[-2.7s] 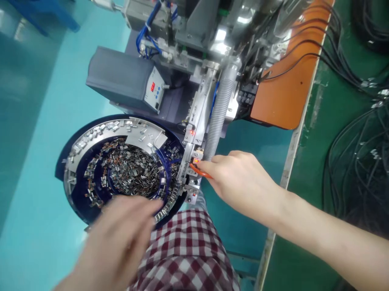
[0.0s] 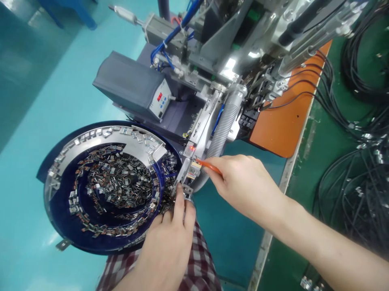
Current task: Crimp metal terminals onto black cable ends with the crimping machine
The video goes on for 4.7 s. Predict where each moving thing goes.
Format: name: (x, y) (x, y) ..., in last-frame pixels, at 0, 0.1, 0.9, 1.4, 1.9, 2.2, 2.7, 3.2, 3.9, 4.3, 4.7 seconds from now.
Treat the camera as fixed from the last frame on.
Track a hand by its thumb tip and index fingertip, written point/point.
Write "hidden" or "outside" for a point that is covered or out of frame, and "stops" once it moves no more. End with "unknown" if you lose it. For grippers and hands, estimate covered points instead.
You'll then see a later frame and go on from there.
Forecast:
orange-handled scissors: (210, 167) (209, 166) (204, 180) (209, 177) (202, 181) (205, 179) (208, 176) (212, 176) (199, 193) (198, 198) (196, 197)
left hand: (172, 225)/(185, 203) (172, 225)/(185, 203) (172, 226)/(187, 203) (173, 227)/(187, 204) (174, 227)/(188, 204) (175, 226)/(189, 205) (176, 219)/(187, 200) (175, 224)/(188, 203) (176, 234)/(187, 214) (172, 242)/(184, 221) (173, 235)/(187, 211)
right hand: (212, 168)/(211, 174) (213, 167)/(210, 170) (206, 181)/(208, 190) (209, 182)/(214, 195) (206, 182)/(206, 190) (205, 180)/(214, 194) (210, 178)/(219, 194) (208, 179)/(213, 194) (205, 196)/(203, 203) (206, 201)/(202, 209) (203, 199)/(198, 200)

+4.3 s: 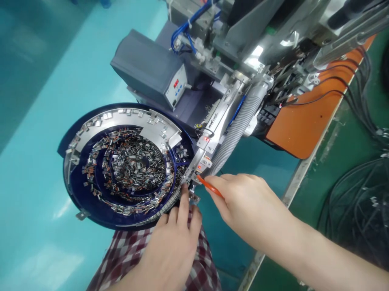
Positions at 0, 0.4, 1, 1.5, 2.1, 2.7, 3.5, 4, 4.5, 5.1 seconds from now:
orange-handled scissors: (209, 186) (207, 185) (224, 161) (217, 172) (323, 226) (323, 226) (311, 219) (331, 235) (321, 229) (327, 229)
left hand: (180, 224)/(191, 207) (181, 219)/(195, 198) (181, 210)/(194, 192) (181, 210)/(194, 193) (206, 201)/(204, 185) (195, 179)/(196, 165) (171, 205)/(187, 192) (197, 221)/(208, 201) (180, 263)/(195, 249) (193, 271)/(202, 261)
right hand: (218, 190)/(213, 197) (215, 187)/(209, 188) (225, 162)/(220, 164) (221, 173)/(213, 172) (309, 234)/(318, 224) (224, 158)/(211, 150) (300, 205)/(316, 202) (326, 228)/(328, 218) (353, 228)/(341, 217) (210, 184)/(206, 177)

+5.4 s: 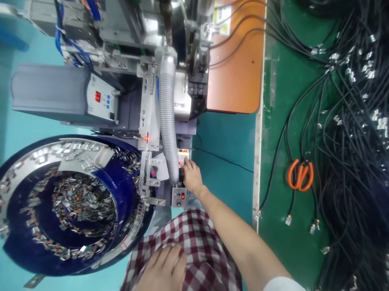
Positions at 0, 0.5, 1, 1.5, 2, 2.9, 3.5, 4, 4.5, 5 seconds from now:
orange-handled scissors: (301, 173) (301, 173) (304, 172) outside outside (161, 203) (159, 208) (163, 212) (168, 204) (166, 204)
left hand: (175, 263)/(184, 255) (180, 262)/(188, 253) (187, 285)/(200, 271) outside/(196, 276) outside (139, 248)/(152, 230) (141, 247)/(153, 228) (141, 247)/(154, 229) (135, 252)/(150, 233) (138, 252)/(150, 236)
right hand: (187, 176)/(182, 168) (186, 171)/(181, 167) (308, 178)/(314, 172) outside outside (150, 219)/(137, 212) (151, 226)/(131, 220) (156, 228)/(138, 223) (161, 222)/(144, 215) (159, 224)/(144, 215)

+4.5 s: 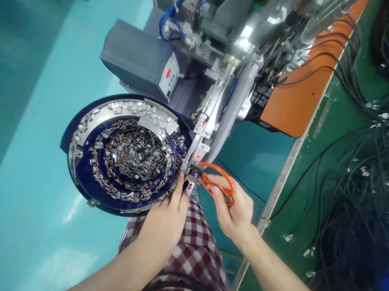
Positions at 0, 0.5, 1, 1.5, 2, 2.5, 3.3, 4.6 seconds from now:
orange-handled scissors: (214, 179) (212, 180) (211, 175) (212, 174) (228, 141) (223, 135) (215, 151) (225, 132)
left hand: (170, 208)/(181, 199) (174, 208)/(182, 201) (177, 204)/(185, 195) (180, 205)/(187, 197) (175, 199)/(185, 193) (175, 199)/(187, 190) (177, 199)/(188, 189) (182, 197)/(189, 188)
right hand: (213, 190)/(209, 178) (212, 190)/(207, 178) (209, 185)/(205, 173) (212, 184)/(207, 173) (226, 149)/(223, 137) (222, 142)/(216, 132) (214, 159)/(209, 148) (224, 138)/(218, 130)

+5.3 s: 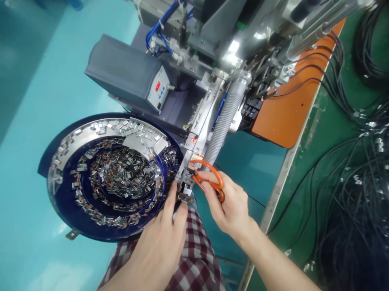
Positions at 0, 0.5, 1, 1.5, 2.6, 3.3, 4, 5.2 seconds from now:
orange-handled scissors: (207, 176) (205, 181) (205, 180) (213, 185) (206, 191) (210, 178) (216, 164) (216, 159)
right hand: (206, 186)/(198, 176) (205, 187)/(198, 177) (206, 188)/(199, 178) (210, 193)/(205, 183) (204, 199)/(199, 190) (208, 186)/(204, 176) (215, 171)/(210, 161) (215, 165)/(210, 156)

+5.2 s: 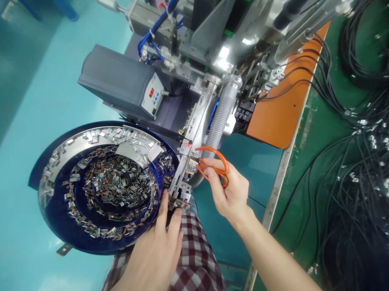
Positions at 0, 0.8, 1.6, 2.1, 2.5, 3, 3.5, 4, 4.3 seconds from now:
orange-handled scissors: (211, 164) (210, 164) (196, 211) (196, 200) (202, 188) (202, 185) (206, 175) (209, 169) (209, 167)
left hand: (173, 228)/(178, 211) (174, 227)/(178, 211) (168, 250)/(174, 231) (170, 241)/(175, 223) (173, 236)/(177, 218) (172, 234)/(176, 217) (172, 231)/(176, 215) stops
right hand: (210, 171)/(205, 162) (209, 171)/(204, 163) (196, 220)/(189, 211) (196, 208)/(189, 200) (201, 196)/(196, 186) (202, 192)/(196, 183) (206, 183)/(201, 173) (208, 177)/(203, 167) (207, 175)/(203, 165)

